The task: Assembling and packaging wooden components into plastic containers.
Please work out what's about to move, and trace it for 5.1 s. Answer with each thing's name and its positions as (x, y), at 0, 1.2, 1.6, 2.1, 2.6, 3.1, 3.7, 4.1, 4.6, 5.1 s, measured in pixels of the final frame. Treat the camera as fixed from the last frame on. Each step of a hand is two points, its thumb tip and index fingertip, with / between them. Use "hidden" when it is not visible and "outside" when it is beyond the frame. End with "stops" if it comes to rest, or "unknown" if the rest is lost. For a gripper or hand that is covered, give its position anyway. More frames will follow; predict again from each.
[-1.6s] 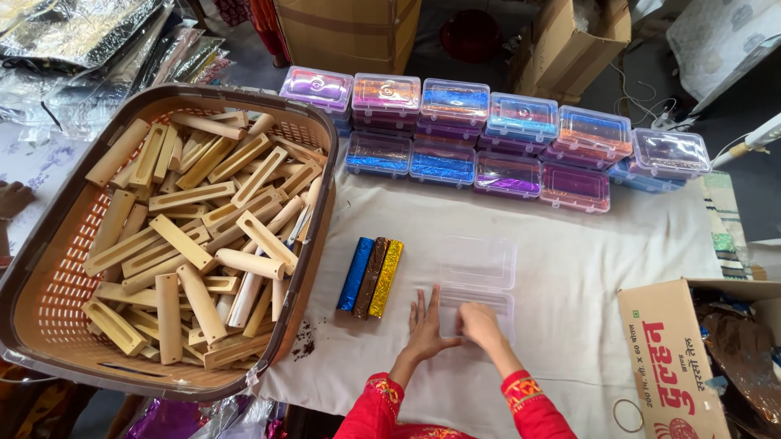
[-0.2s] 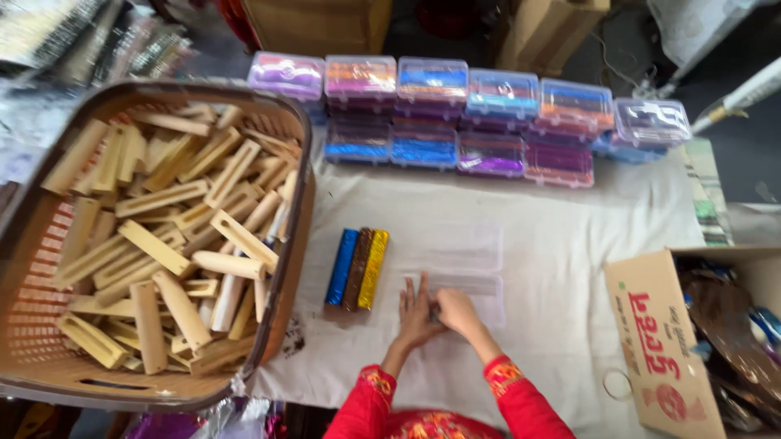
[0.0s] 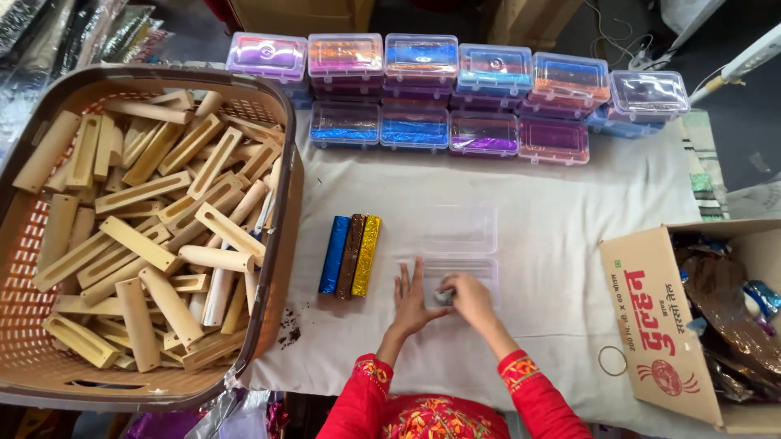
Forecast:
crumpled patterned cloth: (445, 295) (473, 292) (430, 296) (457, 273) (490, 277) (569, 287) stops
gold foil-wrapped piece: (366, 256) (366, 256) (366, 256) (366, 256) (366, 256) (366, 256) (370, 244) (372, 246) (393, 263) (392, 261)
left hand: (451, 314)/(417, 259) (452, 315)/(416, 259) (450, 313)/(416, 259) (452, 315)/(415, 260) (449, 316)/(414, 262) (451, 314)/(414, 260) (376, 269)/(372, 256) (376, 269)/(362, 249) (390, 290)/(378, 266) (396, 283)/(374, 251)
right hand: (456, 295)/(442, 291) (481, 285)/(477, 280) (439, 295)/(431, 289) (468, 278)/(461, 265) (501, 283)/(495, 266) (460, 283)/(475, 256) stops

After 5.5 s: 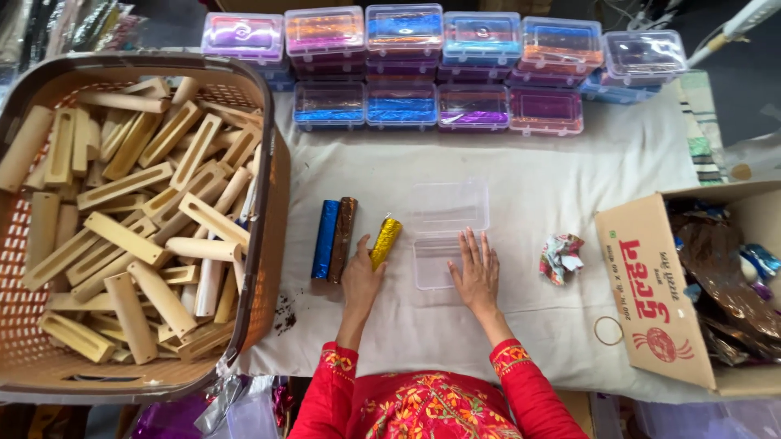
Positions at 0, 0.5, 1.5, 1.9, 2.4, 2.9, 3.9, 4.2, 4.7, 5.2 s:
gold foil-wrapped piece: (383, 244) (420, 243) (466, 276) (457, 274) (455, 274) (455, 273) (459, 278) stops
left hand: (387, 264)/(367, 234) (413, 264)/(405, 239) (457, 290)/(463, 268) (427, 272)/(423, 252) (420, 273)/(413, 254) (431, 276)/(428, 253) (439, 288)/(439, 271) (440, 288)/(440, 269) (419, 276)/(424, 273) (418, 278)/(435, 255)
right hand: (449, 261)/(462, 231) (480, 250)/(490, 235) (488, 272)/(497, 257) (489, 272)/(496, 257) (491, 274)/(496, 258) (487, 269)/(494, 249) (475, 289)/(478, 268) (475, 288)/(478, 267) (486, 277)/(484, 264) (500, 275)/(498, 262)

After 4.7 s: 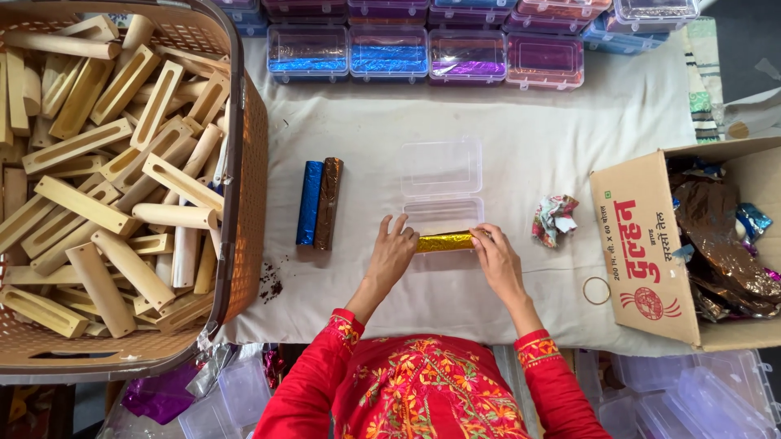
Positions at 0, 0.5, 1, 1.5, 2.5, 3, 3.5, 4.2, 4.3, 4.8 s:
brown foil-wrapped piece: (327, 204) (327, 204) (327, 204) (327, 204) (331, 189) (339, 197) (358, 210) stops
left hand: (405, 242)/(410, 238) (404, 244)/(421, 220) (402, 244)/(420, 218) (403, 244)/(417, 224) (352, 225)/(348, 212) (345, 230)/(328, 205) (361, 229)/(334, 208) (362, 228)/(336, 205) (363, 230)/(337, 207) (359, 229)/(344, 213)
right hand: (474, 242)/(472, 229) (488, 239)/(486, 226) (481, 238)/(483, 201) (481, 235)/(484, 215) (494, 240)/(490, 232) (488, 242)/(485, 232) stops

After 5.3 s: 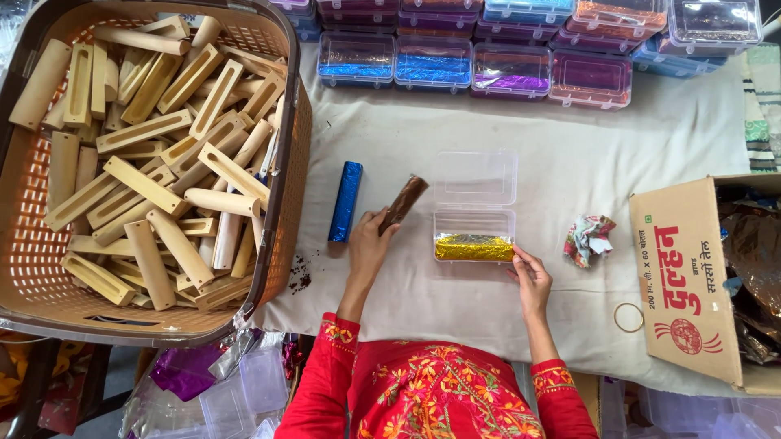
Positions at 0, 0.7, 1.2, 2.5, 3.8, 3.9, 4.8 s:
brown foil-wrapped piece: (400, 205) (489, 237) (487, 239) (480, 237) stops
left hand: (399, 225)/(388, 206) (477, 247)/(483, 229) (474, 245)/(481, 229) (472, 246)/(477, 228) (472, 241)/(477, 229) stops
right hand: (516, 257)/(515, 246) (515, 260)/(515, 249) (512, 261)/(515, 250) (512, 258)/(516, 238) (510, 239)/(523, 222) (509, 239)/(517, 224) (506, 229)/(519, 221)

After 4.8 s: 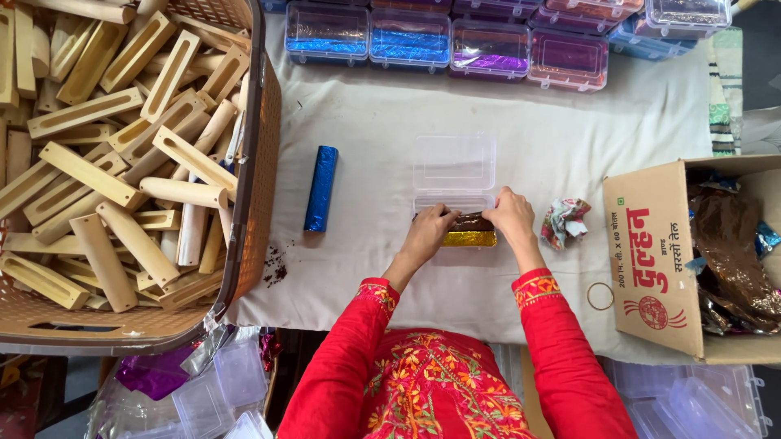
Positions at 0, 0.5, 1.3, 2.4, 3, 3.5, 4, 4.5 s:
blue foil-wrapped piece: (321, 188) (321, 188) (321, 188) (319, 183) (413, 191) (474, 240) (481, 233) (469, 228)
left hand: (453, 222)/(459, 211) (452, 223)/(458, 211) (450, 223)/(457, 210) (327, 208)/(288, 180) (410, 223)/(378, 191) (465, 254)/(449, 214) (437, 257)/(475, 228) (448, 248)/(457, 219)
right hand: (486, 213)/(499, 204) (492, 214)/(498, 206) (486, 209)/(494, 214) (499, 224)/(494, 222) (503, 218)/(515, 207) (490, 226)/(501, 218) (494, 223)/(505, 219) (498, 226)/(515, 216)

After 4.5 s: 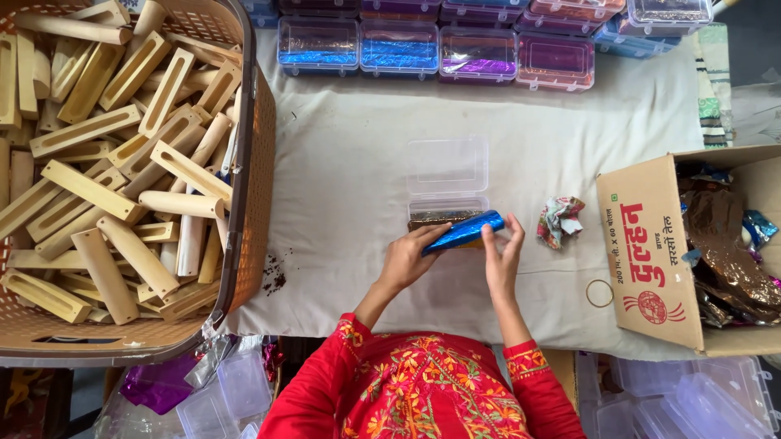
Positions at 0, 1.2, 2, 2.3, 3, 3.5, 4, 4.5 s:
blue foil-wrapped piece: (463, 232) (439, 226) (443, 214) (446, 209) stops
left hand: (442, 251)/(450, 223) (420, 232)/(430, 218) (433, 224)/(434, 202) (438, 212)/(437, 199) (416, 212)/(415, 201) (407, 207)/(407, 204) (411, 206)/(405, 199) (403, 205)/(405, 202)
right hand: (491, 228)/(508, 217) (453, 244)/(448, 219) (457, 225)/(455, 204) (461, 214)/(458, 199) (468, 210)/(469, 197) (488, 206)/(489, 196) (485, 206)/(487, 191) (486, 205)/(484, 188)

